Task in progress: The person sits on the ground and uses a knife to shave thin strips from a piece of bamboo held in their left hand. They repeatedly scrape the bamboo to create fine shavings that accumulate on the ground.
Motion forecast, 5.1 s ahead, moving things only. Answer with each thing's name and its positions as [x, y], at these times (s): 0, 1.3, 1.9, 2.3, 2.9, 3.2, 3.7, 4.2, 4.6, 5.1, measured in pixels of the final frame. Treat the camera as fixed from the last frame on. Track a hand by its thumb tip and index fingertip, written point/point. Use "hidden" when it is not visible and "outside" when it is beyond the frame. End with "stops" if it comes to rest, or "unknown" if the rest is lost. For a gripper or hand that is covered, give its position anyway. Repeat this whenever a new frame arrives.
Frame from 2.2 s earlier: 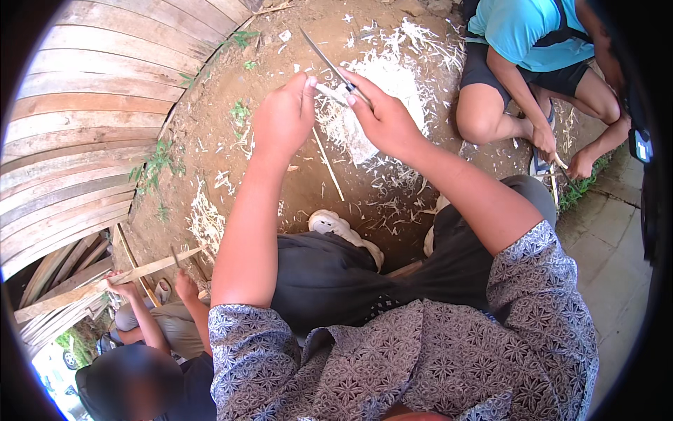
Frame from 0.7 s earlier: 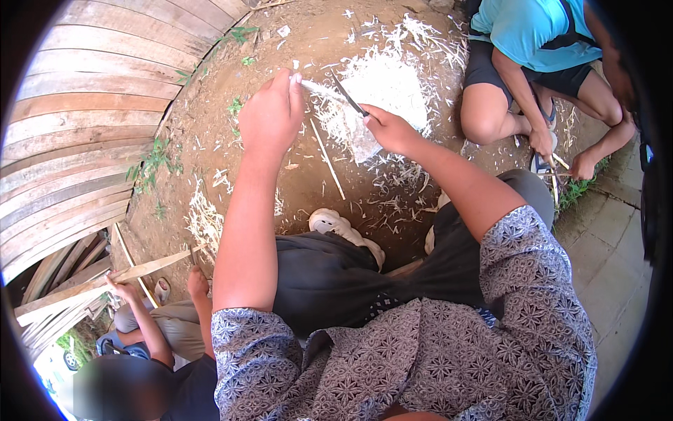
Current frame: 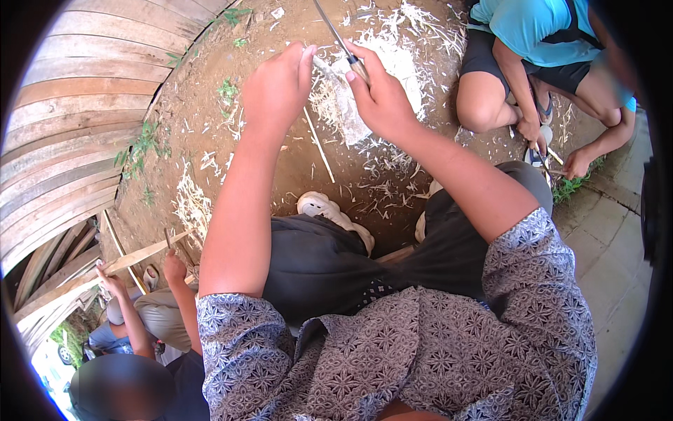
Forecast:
knife with wooden handle: [344, 47] [361, 92] [340, 46] [347, 49] [364, 89] [364, 90] [364, 89] [363, 91] [365, 98] [356, 62]
left hand: [314, 50]/[298, 65] [304, 51]/[292, 66] [297, 51]/[288, 65] [301, 50]/[289, 65] [292, 49]/[282, 67] [292, 48]/[282, 66] [299, 51]/[286, 66] stops
right hand: [358, 87]/[354, 61] [362, 99]/[362, 84] [363, 89]/[360, 79] [366, 81]/[366, 71] [373, 100]/[374, 89] [370, 94]/[372, 86] [374, 103]/[373, 92] [373, 105]/[373, 92] [370, 103]/[370, 88] [371, 97]/[373, 81]

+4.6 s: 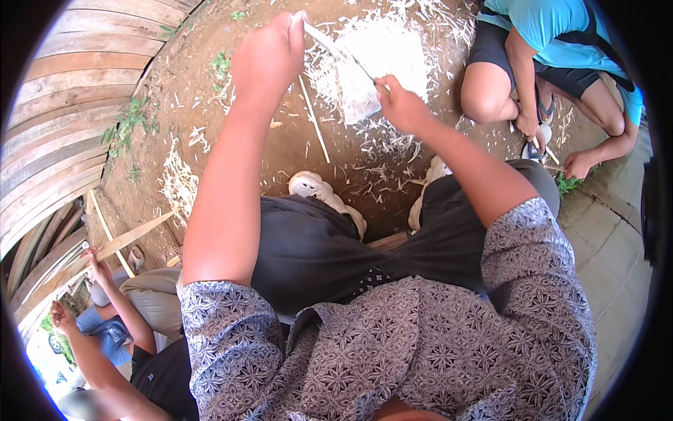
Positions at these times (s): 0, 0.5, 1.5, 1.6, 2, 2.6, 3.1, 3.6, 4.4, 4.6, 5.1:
knife with wooden handle: [369, 77] [363, 39] [358, 63] [354, 30] [363, 14] [358, 32] outside [355, 54] [369, 59] [371, 13] [374, 65]
short bamboo strip: [319, 37] [322, 39] [325, 37] [324, 38] [328, 38] [326, 37] [331, 38] [328, 35] [345, 39] [342, 37] [340, 38]
left hand: [305, 17]/[287, 36] [310, 19]/[292, 38] [312, 17]/[295, 37] [313, 17]/[296, 36] [320, 18]/[300, 38] [321, 16]/[297, 44] [329, 17]/[303, 44] [312, 21]/[299, 33] [331, 27]/[316, 30] stops
right hand: [374, 82]/[375, 68] [376, 76]/[379, 60] [368, 81]/[370, 62] [371, 77]/[374, 61] [372, 69]/[375, 48] [370, 61]/[370, 40] [378, 54]/[380, 31] [372, 73]/[369, 56] [375, 67]/[373, 38] [380, 60]/[375, 31] [377, 70]/[372, 47]

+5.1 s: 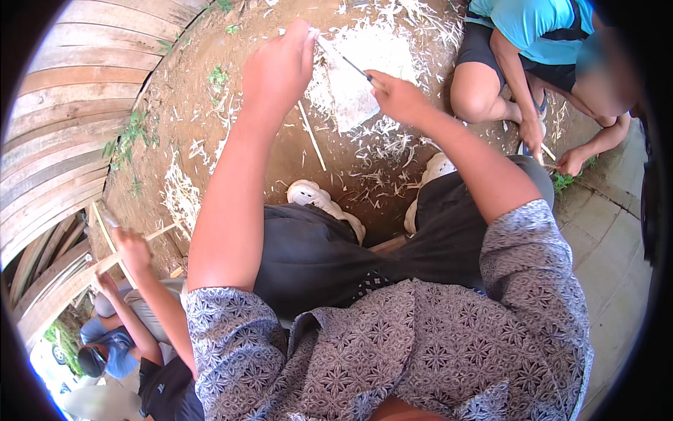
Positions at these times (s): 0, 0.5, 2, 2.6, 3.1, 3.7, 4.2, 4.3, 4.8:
knife with wooden handle: [363, 73] [368, 27] [359, 60] [368, 41] [354, 55] [355, 63] [375, 66] [368, 71] [350, 32]
short bamboo strip: [327, 48] [323, 44] [306, 55] [328, 31] [323, 35] [304, 42] [311, 43] [314, 46] [316, 49]
left hand: [315, 34]/[302, 39] [309, 33]/[298, 39] [272, 35]/[271, 39] [330, 44]/[329, 50] [327, 49]/[326, 53] [254, 17]/[265, 13] [291, 30]/[294, 27] [302, 32]/[302, 29] [304, 37]/[303, 32]
right hand: [366, 78]/[361, 55] [367, 67]/[366, 41] [354, 86]/[362, 80] [352, 68]/[357, 61] [345, 80]/[348, 81] [347, 86]/[349, 80] [380, 84]/[379, 66] [376, 83]/[375, 66] [367, 65]/[366, 42]

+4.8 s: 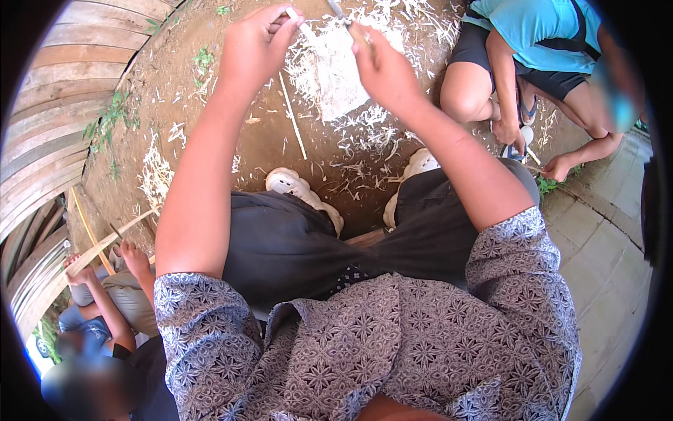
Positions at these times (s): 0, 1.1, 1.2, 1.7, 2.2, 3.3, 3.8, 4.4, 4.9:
knife with wooden handle: [345, 19] [346, 11] [346, 49] [337, 27] [342, 54] [345, 73] [354, 51] [339, 13] [376, 5]
left hand: [297, 21]/[296, 15] [286, 19]/[282, 17] [287, 19]/[282, 17] [288, 18]/[284, 17] [289, 20]/[286, 18] [285, 19]/[282, 15] [284, 19]/[280, 19] [291, 18]/[279, 29] [310, 14]/[296, 26]
right hand: [358, 54]/[360, 31] [358, 61]/[361, 37] [352, 67]/[355, 45] [351, 68]/[355, 47] [354, 68]/[354, 48] [356, 85]/[356, 73] [365, 65]/[365, 54] [360, 58]/[354, 25] [372, 58]/[370, 22]

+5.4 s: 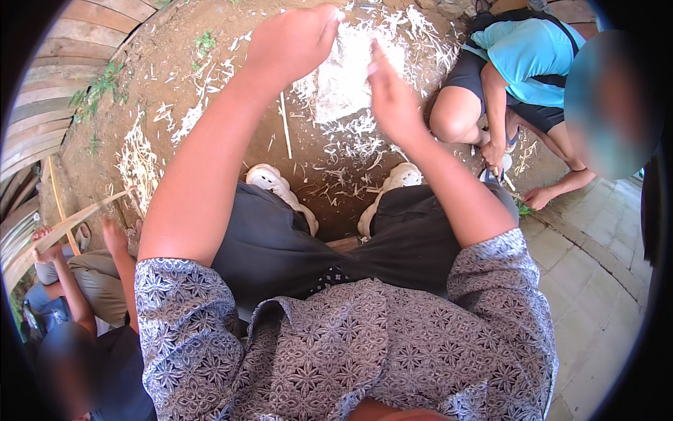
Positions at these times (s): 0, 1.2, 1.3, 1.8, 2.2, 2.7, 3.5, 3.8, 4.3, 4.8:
knife with wooden handle: [373, 44] [353, 51] [358, 48] [374, 28] [357, 68] [350, 60] [349, 50] [357, 62] [368, 22] [368, 36]
left hand: [333, 20]/[320, 26] [334, 17]/[320, 28] [333, 17]/[320, 28] [332, 22]/[317, 35] [333, 12]/[311, 33] [327, 13]/[305, 33] [327, 11]/[306, 30] [331, 15]/[310, 33] [335, 16]/[312, 37] [324, 10]/[305, 32]
right hand: [376, 66]/[386, 31] [359, 71]/[357, 43] [360, 71]/[358, 42] [368, 69]/[370, 40] [362, 91]/[361, 77] [352, 65]/[354, 58] [352, 64]/[357, 58] [351, 63]/[357, 56] [363, 54]/[367, 45] [370, 58]/[379, 42]

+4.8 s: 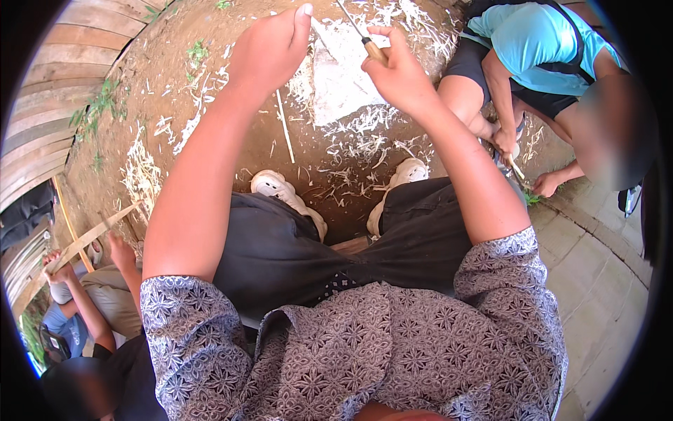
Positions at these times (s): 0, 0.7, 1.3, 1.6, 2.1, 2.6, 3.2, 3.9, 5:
knife with wooden handle: [360, 33] [350, 54] [358, 70] [385, 17] [351, 66] [355, 53] [381, 13] [363, 39] [352, 60]
short bamboo strip: [321, 35] [327, 34] [331, 40] [333, 45] [327, 42] [328, 40] [330, 36] [321, 37] [328, 43]
left hand: [308, 11]/[293, 35] [315, 13]/[306, 27] [322, 13]/[311, 29] [327, 14]/[316, 27] [315, 6]/[305, 25] [313, 10]/[301, 29] [318, 14]/[305, 30] [303, 15]/[292, 28] [323, 10]/[309, 24]
right hand: [363, 56]/[372, 37] [357, 67]/[359, 48] [358, 87]/[362, 70] [379, 54]/[392, 33] [353, 79]/[362, 58] [358, 75]/[364, 60] [377, 55]/[379, 41] [368, 54]/[370, 41] [355, 75]/[356, 55]

